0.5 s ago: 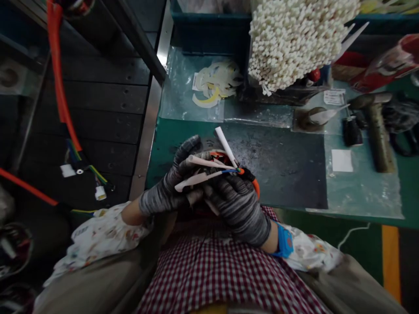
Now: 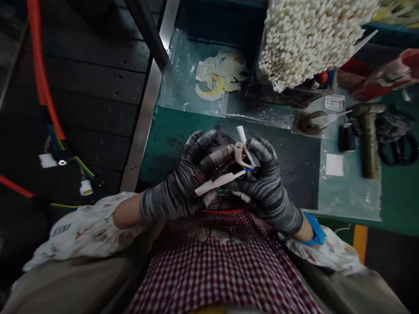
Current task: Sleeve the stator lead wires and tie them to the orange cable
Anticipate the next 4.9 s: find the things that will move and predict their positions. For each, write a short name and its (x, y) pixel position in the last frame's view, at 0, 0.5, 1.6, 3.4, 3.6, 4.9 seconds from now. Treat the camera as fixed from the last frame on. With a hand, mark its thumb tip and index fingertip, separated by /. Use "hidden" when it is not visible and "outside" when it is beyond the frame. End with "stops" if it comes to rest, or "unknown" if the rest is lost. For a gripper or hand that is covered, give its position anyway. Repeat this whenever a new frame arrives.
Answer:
stator with white sleeves and orange cable: (224, 170) (224, 170) (214, 138) (220, 141) (220, 141) (217, 143)
white cable tie: hidden hidden hidden (239, 176) (237, 174) (226, 159)
left hand: (219, 188)/(236, 148) (228, 187)/(230, 156) (220, 150)/(220, 105) (226, 163)/(223, 158) (226, 163)/(223, 156) (230, 162)/(228, 154)

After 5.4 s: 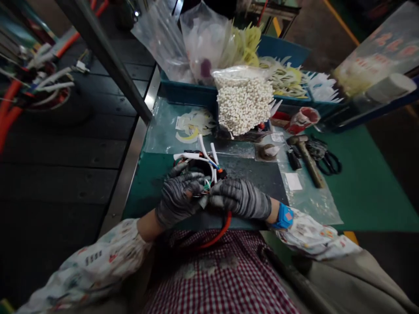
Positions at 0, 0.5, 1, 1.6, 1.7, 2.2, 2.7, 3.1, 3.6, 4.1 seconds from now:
white cable tie: (208, 190) (200, 187) (201, 182) hidden hidden hidden hidden hidden hidden hidden
white cable tie: hidden hidden hidden hidden hidden (242, 200) (216, 212) (209, 184) (204, 195) (207, 197)
left hand: (207, 192)/(208, 187) (206, 189)/(209, 184) (172, 183)/(195, 188) (196, 196)/(193, 195) (199, 193)/(194, 194) (204, 195)/(198, 193) (205, 200)/(200, 194) stops
right hand: (208, 205)/(204, 202) (189, 181)/(187, 185) (203, 173)/(204, 152) (246, 126)/(246, 117) (253, 101)/(257, 90) (279, 163)/(285, 165) (246, 239)/(226, 235) (205, 197)/(205, 192) (204, 184)/(198, 183) (206, 189)/(201, 186)

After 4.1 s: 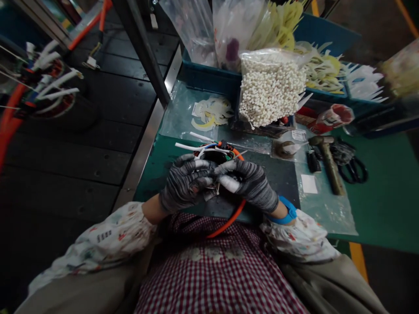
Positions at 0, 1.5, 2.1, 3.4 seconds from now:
stator with white sleeves and orange cable: (213, 167) hidden (217, 190) (260, 176)
white cable tie: (217, 186) hidden (229, 230) (253, 211)
small glue bottle with nozzle: (289, 148) (304, 158) (239, 220) (275, 194)
right hand: (218, 177)/(213, 174) (288, 159)/(289, 155) (231, 221)/(227, 210) (263, 189)/(263, 189)

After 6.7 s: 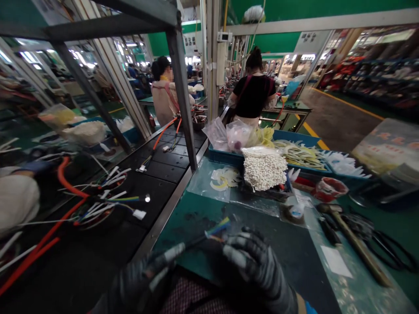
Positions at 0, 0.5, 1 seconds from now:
right hand: (237, 257)/(220, 252) (240, 237)/(227, 235) (242, 238)/(227, 233)

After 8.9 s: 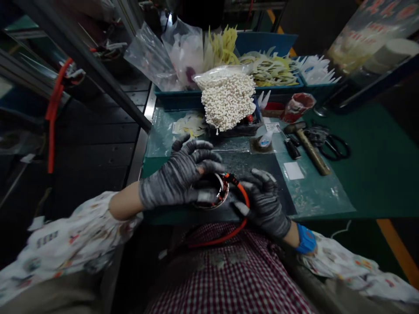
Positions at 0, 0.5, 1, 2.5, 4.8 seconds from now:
stator with white sleeves and orange cable: (209, 188) (208, 189) (215, 201) (204, 197) (202, 191)
left hand: (216, 198)/(221, 173) (231, 173)/(233, 166) (235, 197)/(243, 195) (214, 193)/(211, 193) (184, 136)/(185, 132)
right hand: (237, 198)/(236, 184) (236, 205)/(241, 193) (248, 230)/(244, 199) (210, 205)/(208, 197) (217, 199)/(215, 194)

